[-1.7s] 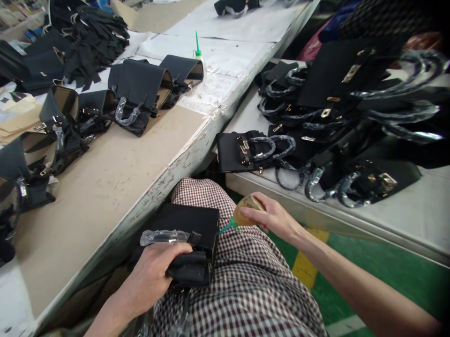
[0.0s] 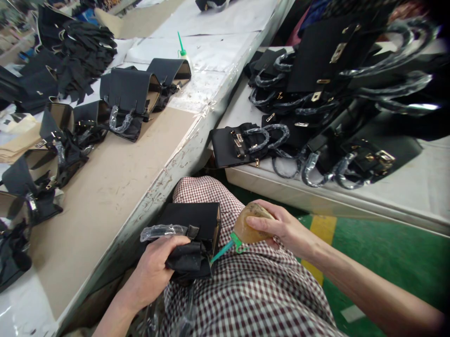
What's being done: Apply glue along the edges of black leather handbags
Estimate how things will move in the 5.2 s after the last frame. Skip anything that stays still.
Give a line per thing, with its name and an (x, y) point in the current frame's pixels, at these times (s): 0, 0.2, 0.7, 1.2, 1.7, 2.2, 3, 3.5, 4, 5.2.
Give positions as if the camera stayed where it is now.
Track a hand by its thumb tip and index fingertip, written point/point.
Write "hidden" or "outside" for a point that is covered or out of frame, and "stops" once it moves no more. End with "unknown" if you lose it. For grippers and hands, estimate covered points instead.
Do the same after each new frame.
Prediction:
amber glue bottle with green nozzle: (251, 225) (251, 215) (253, 218) (267, 240) (255, 213) (279, 206) (292, 274) (254, 267) (246, 228) (253, 209)
black leather handbag: (187, 240) (187, 239) (188, 239) (188, 239) (188, 239) (167, 236) (162, 253) (183, 263) (197, 238) (176, 258)
left hand: (172, 257)/(190, 247) (172, 257)/(191, 247) (171, 258)/(193, 246) (170, 258)/(191, 246) (171, 259)/(192, 247) (149, 232)/(148, 214) (123, 251)/(125, 233) (168, 260)/(163, 236) (196, 252)/(206, 226) (141, 220)/(138, 215)
right hand: (247, 218)/(247, 220) (247, 210)/(249, 210) (247, 215)/(250, 210) (261, 238)/(259, 220) (250, 211)/(254, 205) (284, 190)/(275, 199) (291, 239)/(266, 252) (255, 235)/(237, 249) (245, 205)/(236, 214) (244, 224)/(251, 175)

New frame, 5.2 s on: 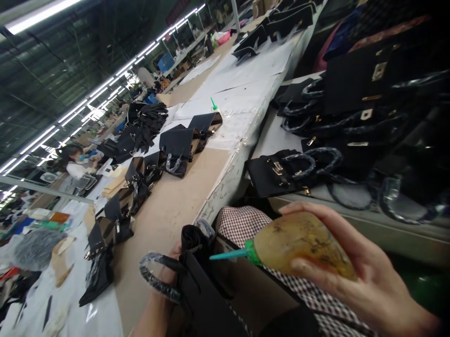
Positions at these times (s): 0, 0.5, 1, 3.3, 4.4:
amber glue bottle with green nozzle: (299, 245) (268, 258) (309, 240) (309, 225) (298, 219)
black leather handbag: (229, 295) (218, 294) (231, 290) (244, 286) (245, 288)
left hand: (195, 249)/(193, 244) (196, 245)/(194, 245) (195, 247)/(191, 243) (232, 242)/(233, 241) (230, 241)/(239, 238)
right hand: (292, 258)/(291, 216) (266, 280)/(267, 223) (301, 247)/(307, 214) (302, 231)/(302, 209) (289, 226)/(291, 205)

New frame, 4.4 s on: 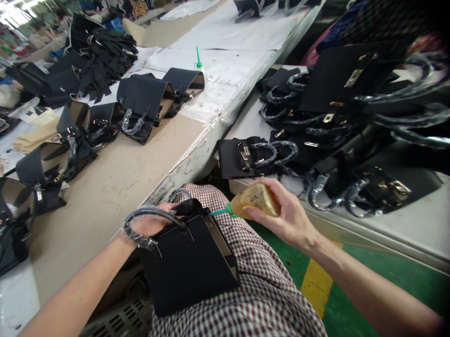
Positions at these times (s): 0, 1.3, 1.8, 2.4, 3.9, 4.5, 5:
amber glue bottle with green nozzle: (255, 202) (260, 232) (277, 217) (255, 222) (261, 243) (270, 264) (266, 257)
black leather handbag: (188, 262) (188, 262) (180, 254) (187, 262) (185, 275) stops
left hand: (184, 218)/(194, 214) (190, 222)/(194, 219) (168, 253)/(168, 255) (168, 278)/(180, 265) (170, 301)/(181, 286) (172, 298)/(183, 282) (171, 297)/(182, 282)
right hand: (245, 208)/(252, 188) (254, 236)/(256, 224) (277, 213)/(275, 209) (246, 226)/(253, 210) (254, 238)/(257, 235) (265, 256)/(263, 256) (261, 252)/(259, 249)

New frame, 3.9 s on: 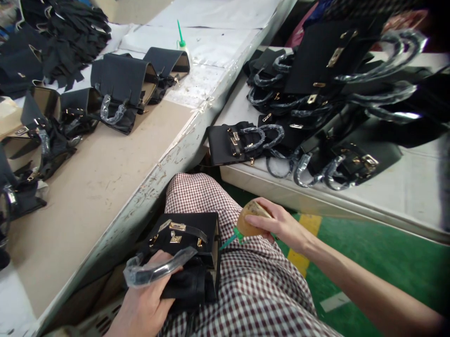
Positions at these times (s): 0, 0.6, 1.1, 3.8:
amber glue bottle with green nozzle: (253, 220) (261, 237) (258, 231) (141, 145)
black leather handbag: (183, 257) (186, 255) (185, 255) (174, 240)
left hand: (170, 283)/(179, 267) (171, 279)/(181, 264) (170, 279)/(180, 264) (167, 260)/(166, 247)
right hand: (247, 215)/(249, 214) (257, 230)/(255, 231) (253, 227)/(251, 225) (208, 174)/(208, 171)

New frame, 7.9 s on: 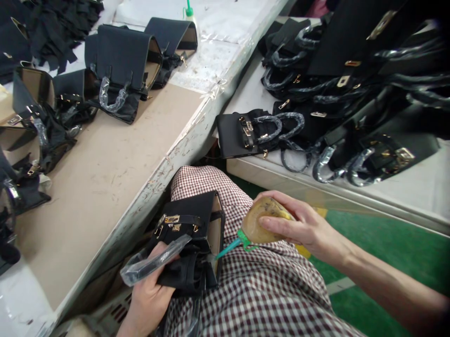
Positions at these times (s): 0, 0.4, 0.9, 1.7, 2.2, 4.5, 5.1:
amber glue bottle with green nozzle: (264, 221) (266, 234) (239, 223) (221, 237) (220, 253) (344, 164) (390, 190)
black leather handbag: (188, 240) (184, 237) (161, 235) (170, 263) (168, 259) (92, 129) (92, 129)
left hand: (176, 267)/(179, 256) (170, 261)/(169, 249) (129, 266)/(133, 247) (107, 257)/(119, 247) (127, 251)/(129, 245) (165, 144)/(162, 140) (287, 140)/(285, 134)
right hand: (262, 218)/(254, 205) (266, 232)/(253, 217) (236, 222)/(229, 205) (215, 253)/(212, 194) (220, 280)/(218, 219) (368, 157)/(346, 160) (411, 184)/(370, 180)

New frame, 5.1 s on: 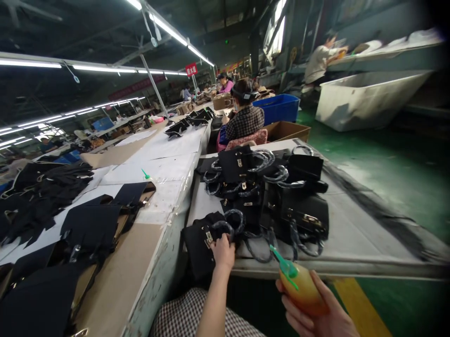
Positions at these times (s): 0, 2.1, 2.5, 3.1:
amber glue bottle with green nozzle: (302, 288) outside outside outside
black leather handbag: (206, 243) outside outside outside
left hand: (235, 242)/(232, 237) outside outside outside
right hand: (306, 277)/(288, 280) outside unknown

